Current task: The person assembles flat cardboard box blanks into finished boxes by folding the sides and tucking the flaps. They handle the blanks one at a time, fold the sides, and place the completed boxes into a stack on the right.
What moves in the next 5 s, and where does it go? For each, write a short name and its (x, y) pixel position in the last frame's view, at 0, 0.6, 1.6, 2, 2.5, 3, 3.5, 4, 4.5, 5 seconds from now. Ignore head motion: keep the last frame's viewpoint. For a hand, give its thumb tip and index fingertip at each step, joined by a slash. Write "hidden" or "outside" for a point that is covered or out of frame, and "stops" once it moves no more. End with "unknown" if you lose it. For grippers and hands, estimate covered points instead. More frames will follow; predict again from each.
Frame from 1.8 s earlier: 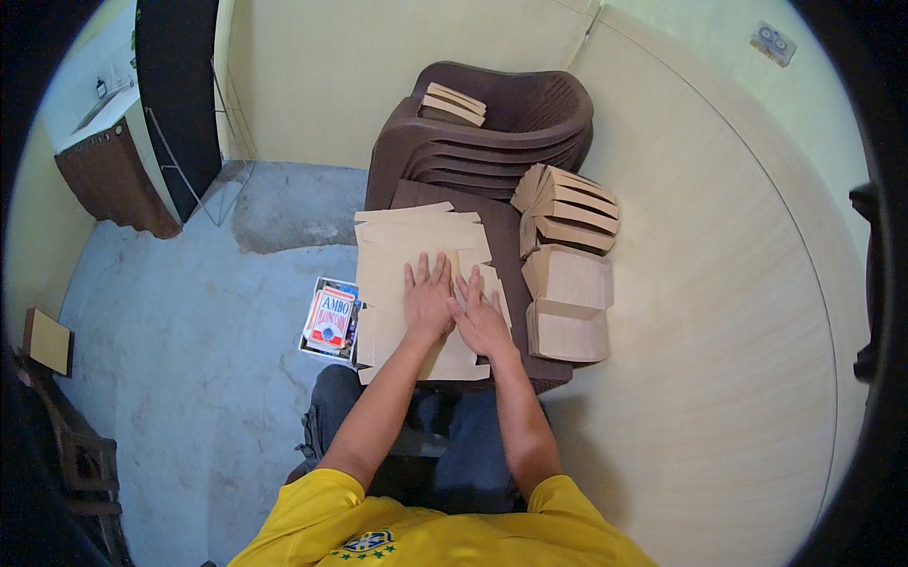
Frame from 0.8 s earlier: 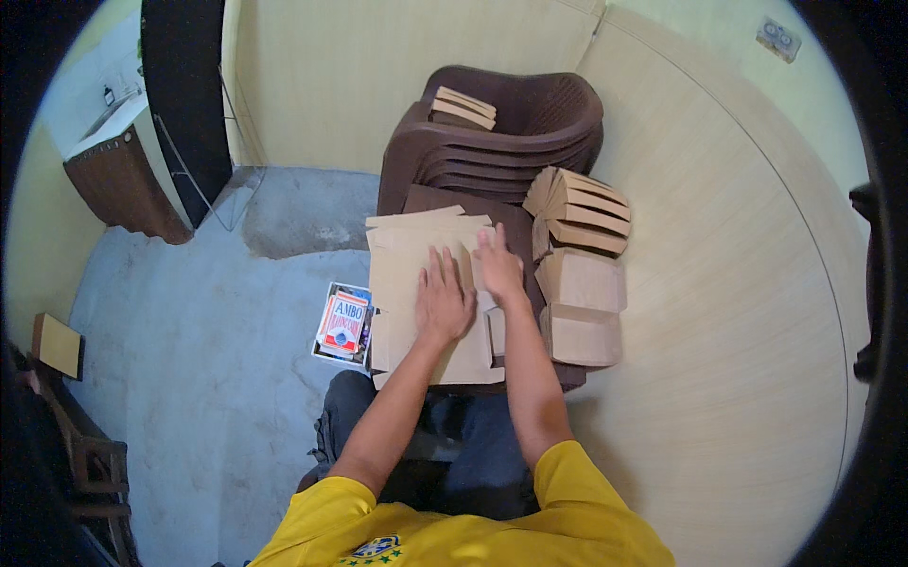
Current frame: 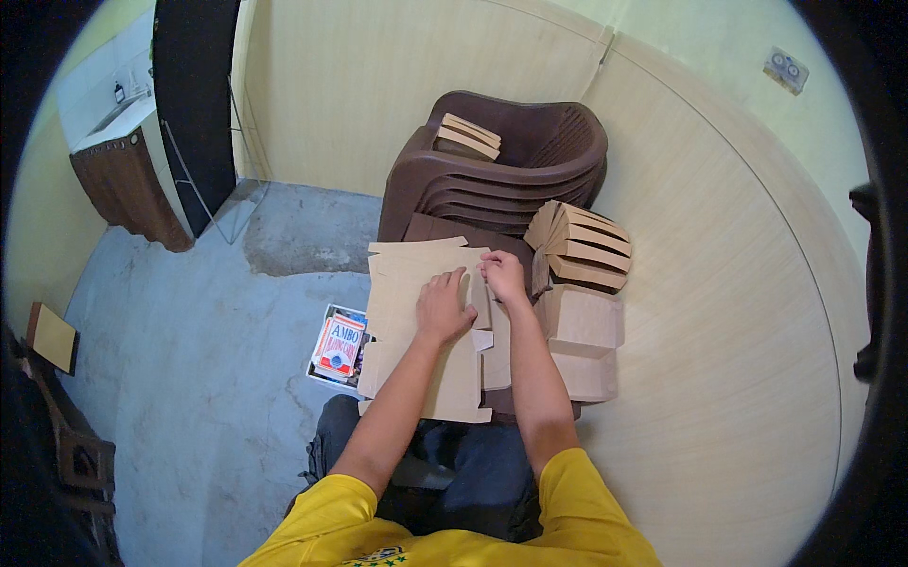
left hand: (472, 306)/(459, 273) (480, 307)/(456, 264) (480, 311)/(470, 282) (479, 309)/(460, 282) (480, 308)/(457, 274) (478, 308)/(457, 277) (477, 308)/(456, 276) (474, 309)/(454, 273) (372, 297)/(335, 282) (469, 360)/(457, 320)
right hand: (486, 261)/(484, 258) (472, 275)/(476, 264) (485, 288)/(478, 278) (481, 284)/(476, 274) (471, 284)/(475, 263) (466, 281)/(475, 270) (466, 273)/(479, 274) (465, 271)/(479, 273) (471, 362)/(483, 340) (494, 347)/(499, 322)

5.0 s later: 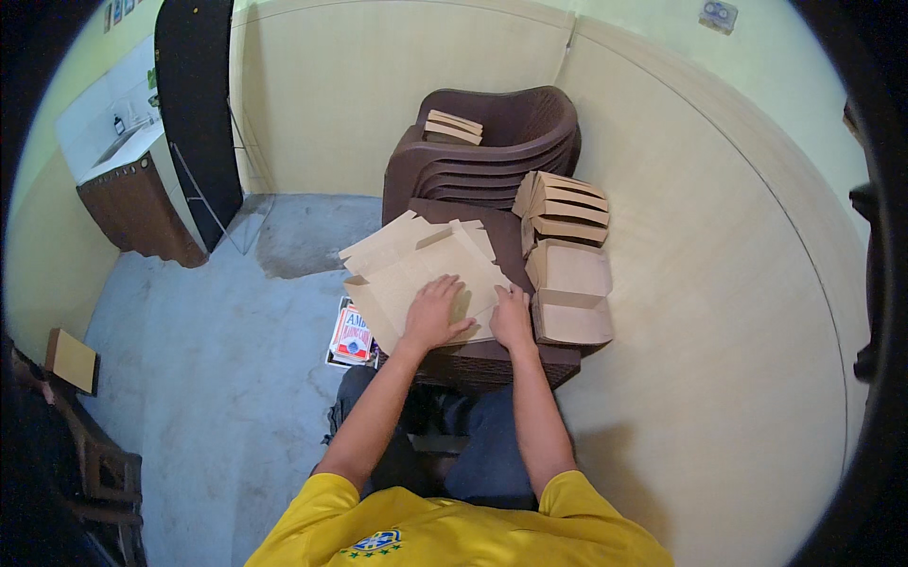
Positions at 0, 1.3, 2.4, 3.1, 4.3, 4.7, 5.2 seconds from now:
left hand: (470, 319)/(456, 284) (474, 321)/(457, 304) (479, 308)/(463, 299) (467, 340)/(458, 307) (462, 318)/(454, 311) (461, 309)/(446, 300) (453, 322)/(445, 292)
right hand: (494, 309)/(496, 286) (489, 307)/(488, 303) (480, 316)/(494, 303) (498, 321)/(491, 300) (494, 322)/(493, 314) (470, 321)/(488, 314) (465, 319)/(488, 312)

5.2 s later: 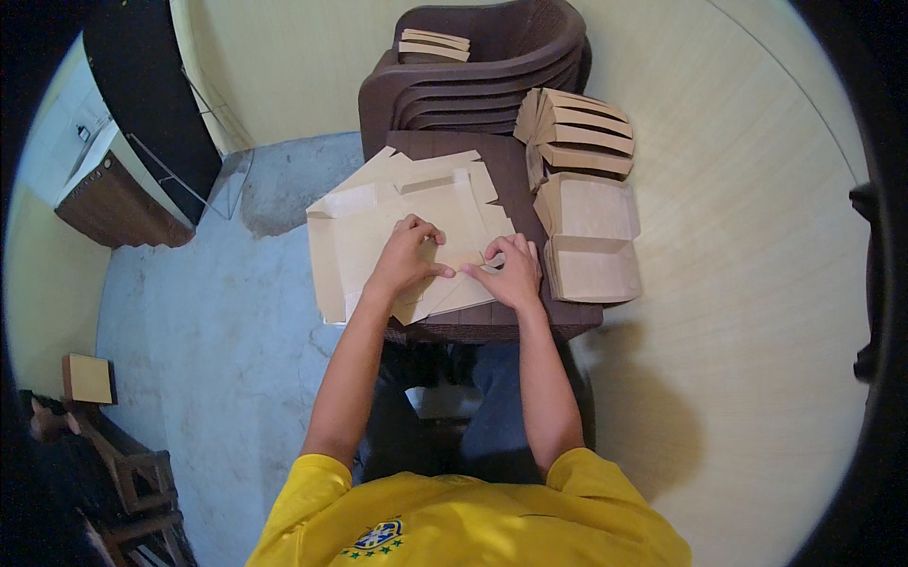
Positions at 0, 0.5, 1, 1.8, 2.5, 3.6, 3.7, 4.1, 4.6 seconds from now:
left hand: (451, 279)/(439, 243) (433, 278)/(430, 241) (421, 303)/(408, 279) (421, 270)/(406, 251) (395, 306)/(390, 293) (426, 265)/(422, 238) (424, 265)/(418, 235) (424, 266)/(405, 222) (441, 264)/(444, 239)
right hand: (466, 272)/(493, 262) (477, 266)/(495, 253) (457, 276)/(448, 251) (421, 277)/(466, 219) (441, 286)/(428, 275) (439, 264)/(468, 254) (435, 254)/(464, 245) (463, 273)/(475, 254) (467, 289)/(474, 265)

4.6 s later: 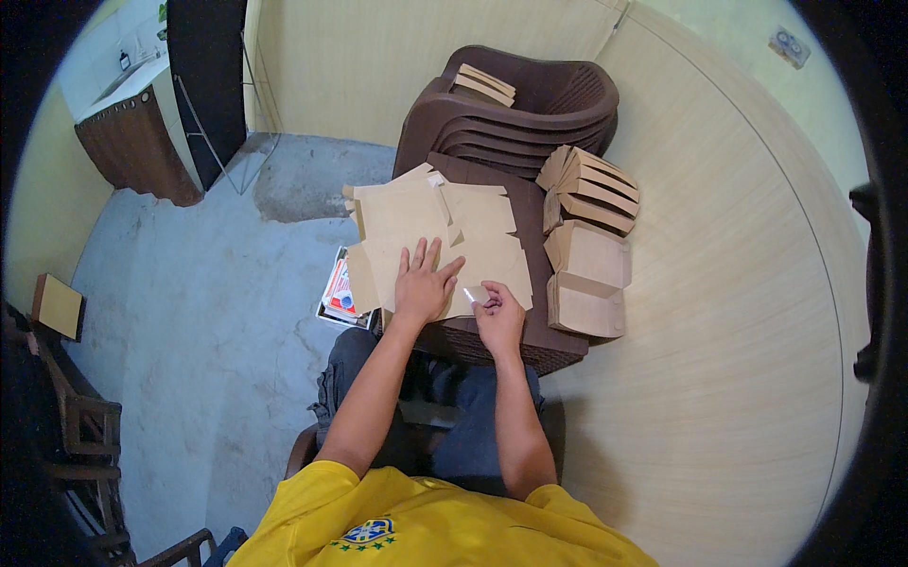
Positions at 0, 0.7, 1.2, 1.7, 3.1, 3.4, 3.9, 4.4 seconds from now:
brown cardboard box blank: (403, 248) (406, 246) (407, 250) (412, 246) (411, 247) (413, 243) stops
left hand: (455, 278)/(462, 257) (462, 300)/(460, 261) (455, 301)/(459, 262) (443, 266)/(442, 241) (452, 302)/(454, 286) (443, 306)/(445, 289) stops
right hand: (473, 305)/(483, 285) (468, 326)/(482, 289) (454, 335)/(465, 292) (458, 308)/(481, 276) (470, 288)/(465, 286) (460, 294)/(462, 288) (450, 298)/(465, 284) (449, 301)/(465, 287)

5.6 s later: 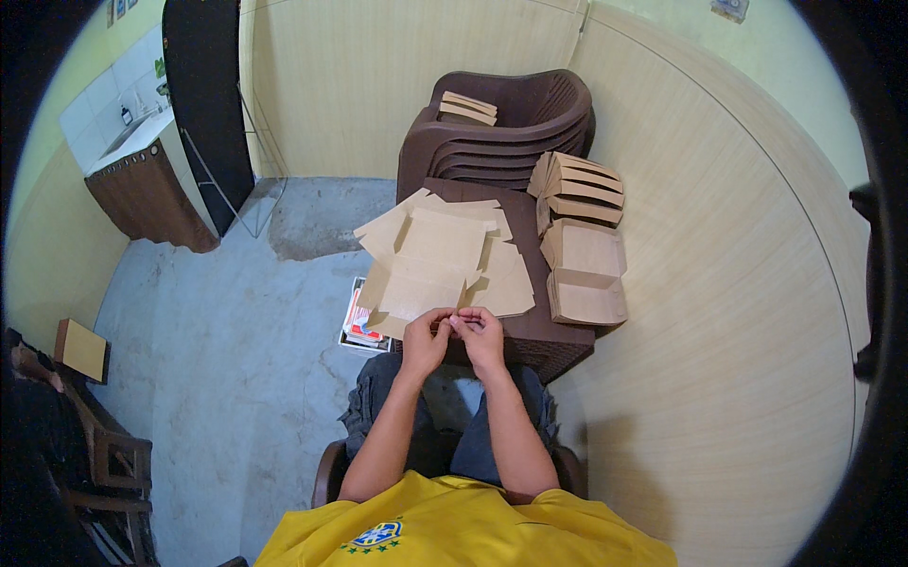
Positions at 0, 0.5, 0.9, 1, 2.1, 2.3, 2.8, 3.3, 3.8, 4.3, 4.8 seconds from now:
brown cardboard box blank: (428, 271) (430, 285) (434, 290) (435, 284) (459, 268) (464, 263) (470, 259) (471, 259) (491, 263) (504, 272) (488, 281)
left hand: (449, 321)/(451, 313) (474, 343)/(470, 323) (460, 310)/(456, 307) (455, 312)/(450, 307) (442, 329)/(427, 305) (449, 329)/(438, 309) (453, 328)/(442, 309) (454, 330)/(441, 313) (451, 335)/(444, 320) (449, 338)/(438, 310) (433, 318)/(423, 301)
right hand: (454, 316)/(458, 309) (477, 292)/(475, 292) (475, 318)/(475, 303) (478, 313)/(480, 299) (461, 334)/(458, 316) (463, 331)/(459, 315) (464, 331)/(459, 319) (460, 336)/(455, 322) (453, 334)/(451, 321) (451, 330)/(454, 323) (448, 311)/(451, 306)

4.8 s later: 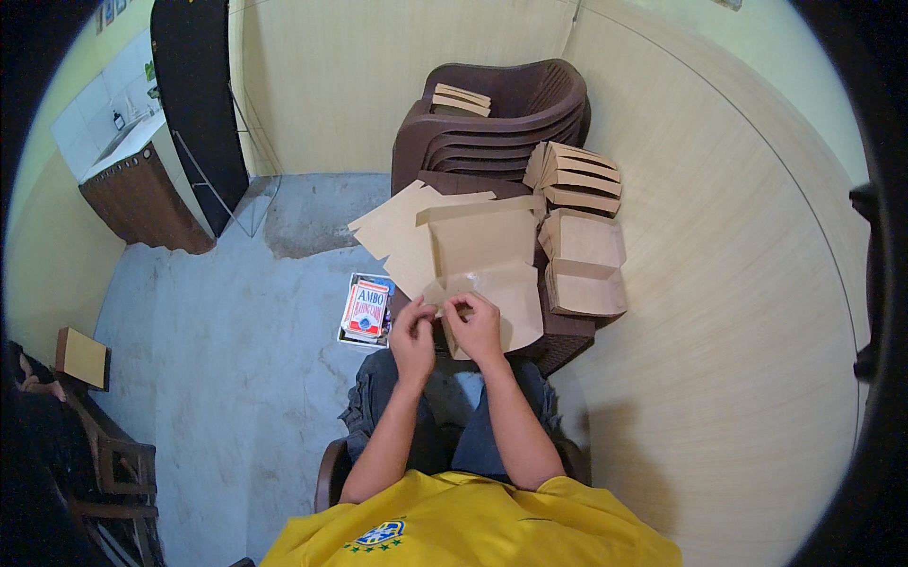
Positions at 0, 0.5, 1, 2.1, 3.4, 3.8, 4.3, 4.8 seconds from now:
brown cardboard box blank: (485, 274) (489, 292) (501, 307) (496, 325) (452, 307) (408, 326) stops
left hand: (431, 313)/(421, 296) (445, 324)/(443, 306) (438, 312)/(431, 299) (438, 327)/(433, 314) (392, 314)/(378, 318) (464, 296)/(458, 296) (441, 297)/(440, 298) (458, 320)/(451, 311)
right hand: (446, 305)/(449, 300) (451, 291)/(455, 298) (451, 317)/(451, 317) (443, 331)/(443, 323) (506, 299)/(509, 298) (466, 320)/(466, 304) (467, 328)/(464, 316) (467, 321)/(473, 310)

